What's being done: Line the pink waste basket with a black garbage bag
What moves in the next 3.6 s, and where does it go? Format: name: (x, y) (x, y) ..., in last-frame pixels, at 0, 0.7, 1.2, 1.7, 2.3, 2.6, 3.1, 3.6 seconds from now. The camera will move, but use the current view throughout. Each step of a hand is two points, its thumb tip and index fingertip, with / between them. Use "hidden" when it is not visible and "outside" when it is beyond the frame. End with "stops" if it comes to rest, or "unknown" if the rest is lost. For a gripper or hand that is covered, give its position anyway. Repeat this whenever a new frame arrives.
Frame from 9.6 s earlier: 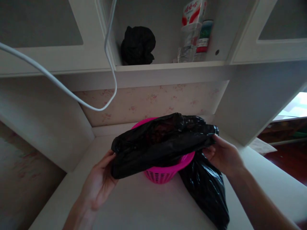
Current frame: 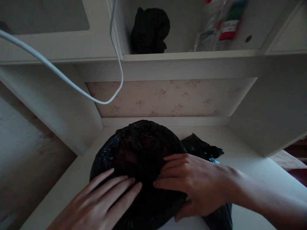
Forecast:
black garbage bag: (140, 171) (141, 170) (137, 167) (135, 159) (138, 162) (132, 163) (133, 160) (132, 157)
pink waste basket: (140, 172) (141, 171) (137, 169) (135, 161) (138, 163) (132, 165) (134, 163) (132, 161)
left hand: (123, 210)/(143, 190) (115, 204)/(135, 214) (145, 211)/(154, 203) (80, 192)/(109, 174) (106, 201)/(134, 194) (80, 174)/(99, 168) (115, 192)/(137, 188) (151, 206)/(142, 193)
right hand: (174, 220)/(154, 190) (178, 227)/(153, 185) (171, 188)/(174, 187) (166, 190)/(148, 169) (159, 205)/(148, 179) (170, 209)/(146, 162) (167, 199)/(145, 170) (160, 213)/(155, 190)

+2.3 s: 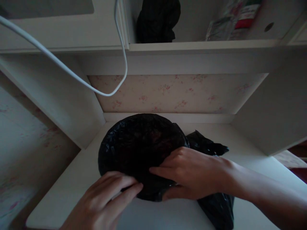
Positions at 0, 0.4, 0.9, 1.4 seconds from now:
black garbage bag: (142, 157) (136, 157) (137, 154) (135, 151)
pink waste basket: (142, 158) (136, 159) (137, 157) (135, 156)
left hand: (111, 193)/(139, 187) (84, 167)/(104, 162) (119, 185)/(140, 181) (155, 200)/(146, 187)
right hand: (164, 199)/(152, 173) (175, 204)/(150, 156) (171, 193)/(148, 164) (164, 206)/(158, 184)

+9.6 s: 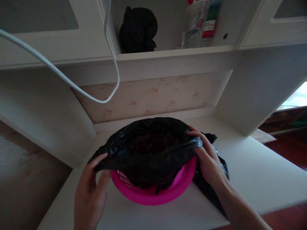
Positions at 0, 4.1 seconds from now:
black garbage bag: (150, 152) (87, 173)
folded black garbage bag: (213, 171) (209, 155)
left hand: (109, 165)/(106, 155) (112, 163)/(112, 155)
right hand: (191, 143)/(186, 134) (205, 132)/(203, 128)

